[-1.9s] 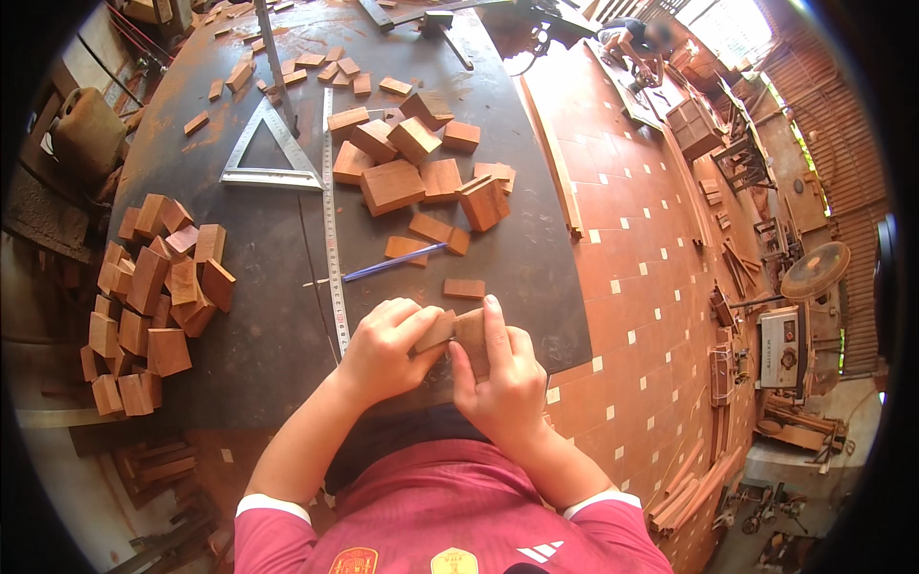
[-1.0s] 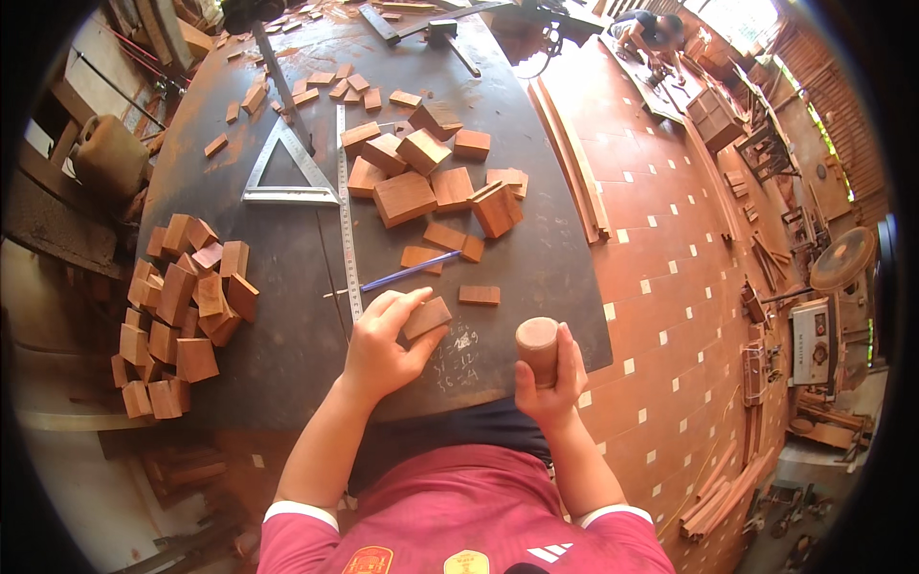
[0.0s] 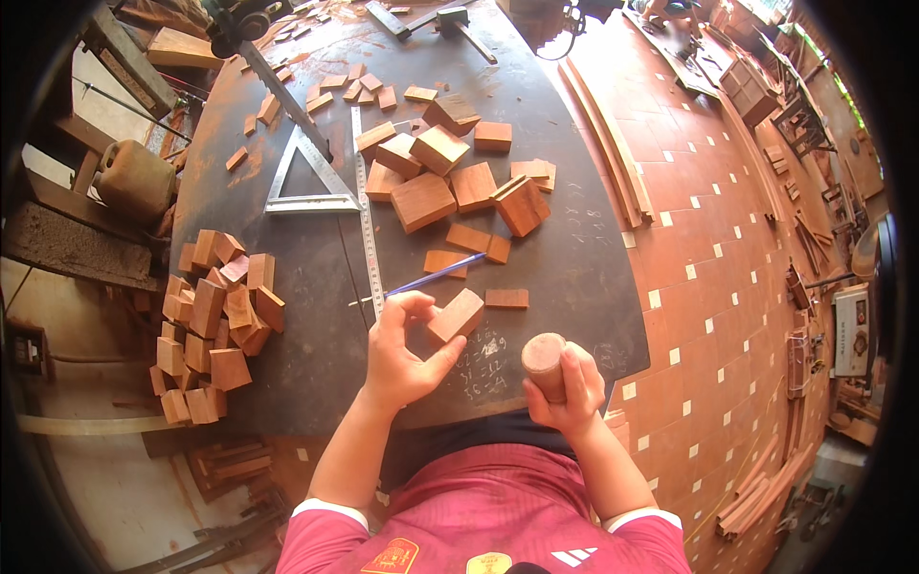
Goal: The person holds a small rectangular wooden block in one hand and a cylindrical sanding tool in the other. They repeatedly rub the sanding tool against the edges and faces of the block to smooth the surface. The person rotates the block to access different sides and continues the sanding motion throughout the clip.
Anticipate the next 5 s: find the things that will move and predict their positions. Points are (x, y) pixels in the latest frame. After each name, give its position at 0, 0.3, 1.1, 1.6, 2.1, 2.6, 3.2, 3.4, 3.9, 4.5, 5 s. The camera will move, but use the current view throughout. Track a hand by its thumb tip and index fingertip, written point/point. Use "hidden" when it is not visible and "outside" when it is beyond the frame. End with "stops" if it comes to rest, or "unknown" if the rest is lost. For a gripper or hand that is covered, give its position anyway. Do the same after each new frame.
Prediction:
cylindrical sanding tool: (546, 366) (550, 349) (494, 352) (496, 384) (501, 342) (495, 337) (507, 365) (504, 335) (508, 377) (503, 334) (504, 378)
small rectangular wooden block: (454, 317) (470, 338) (473, 346) (482, 346) (476, 347) (471, 348) (486, 343) (479, 345) (490, 345) (481, 345) (492, 344)
left hand: (461, 342)/(434, 297) (486, 381)/(467, 298) (479, 374)/(473, 317) (481, 372)/(478, 317) (482, 367)/(478, 314) (482, 366)/(479, 314) (487, 365)/(483, 312) stops
right hand: (523, 377)/(563, 344) (526, 363)/(579, 318) (487, 374)/(505, 313) (484, 393)/(507, 332) (486, 361)/(519, 301) (481, 355)/(513, 292) (491, 374)/(524, 314) (489, 354)/(522, 294) (490, 385)/(526, 327) (490, 352)/(526, 288) (489, 382)/(527, 320)

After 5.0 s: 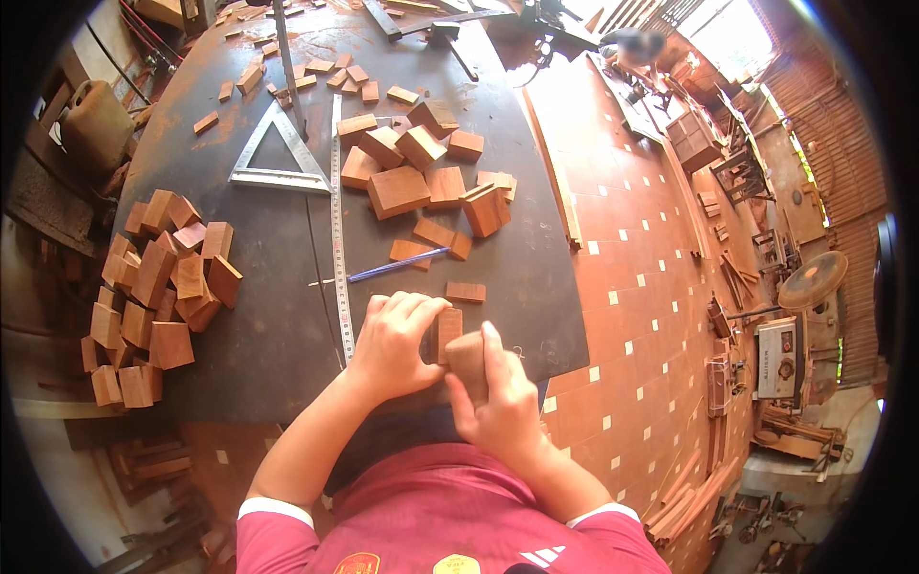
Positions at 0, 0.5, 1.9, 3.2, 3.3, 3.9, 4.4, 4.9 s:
cylindrical sanding tool: (467, 363) (469, 337) (466, 357) (472, 351) (472, 338) (497, 313) (542, 359) (544, 369)
small rectangular wooden block: (448, 334) (440, 337) (448, 331) (448, 330) (444, 334) (445, 332) (285, 207) (287, 219)
left hand: (443, 356)/(444, 305) (445, 356)/(445, 306) (441, 356)/(447, 309) (446, 358)/(450, 309) (446, 357)/(450, 308) (451, 359)/(444, 301) (320, 224)/(268, 178) (310, 237)/(269, 203)
right hand: (450, 368)/(492, 309) (453, 347)/(496, 290) (445, 368)/(489, 311) (452, 363)/(498, 308) (452, 353)/(499, 300) (480, 320)/(513, 278) (526, 368)/(558, 328) (531, 380)/(559, 337)

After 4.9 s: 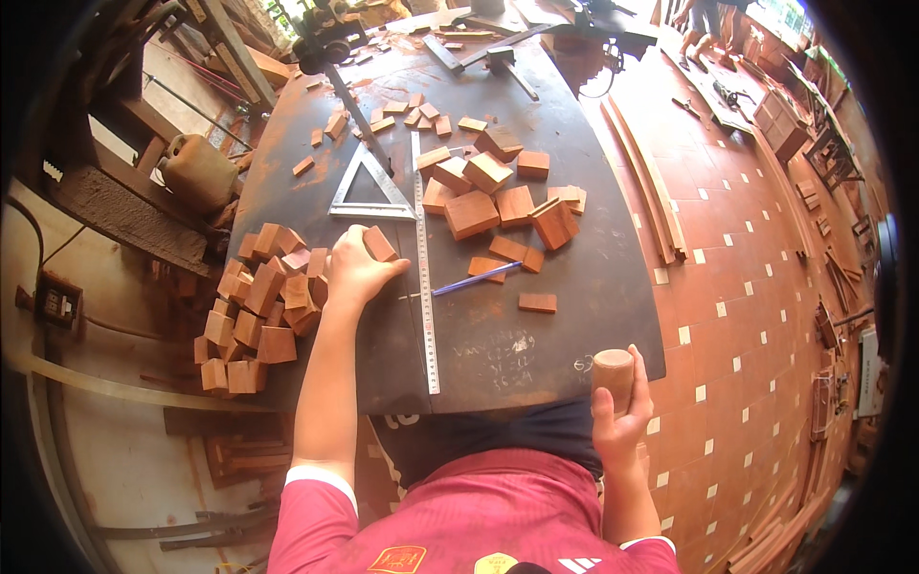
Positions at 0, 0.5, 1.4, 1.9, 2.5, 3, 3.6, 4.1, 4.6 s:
cylindrical sanding tool: (613, 379) (612, 382) (606, 350) (605, 351) (614, 353) (615, 355) (612, 353) (604, 357) (600, 362)
small rectangular wooden block: (379, 245) (368, 248) (424, 306) (398, 245) (417, 250) stops
reddish wooden block: (266, 287) (266, 287) (266, 287) (266, 287) (266, 287) (266, 287) (266, 287) (268, 282) (275, 260)
left hand: (402, 260)/(364, 232) (391, 269)/(355, 230) (445, 346)/(431, 268) (425, 268)/(371, 210) (387, 383)/(374, 306) (403, 464)/(413, 472) (235, 357)/(228, 338) (273, 313)/(269, 257) (298, 286)/(270, 228)
right hand: (598, 390)/(631, 346) (597, 393)/(631, 348) (586, 361)/(626, 324) (585, 361)/(627, 324) (597, 368)/(636, 327) (602, 372)/(636, 330) (596, 370)/(635, 327) (587, 373)/(627, 329) (580, 380)/(624, 336)

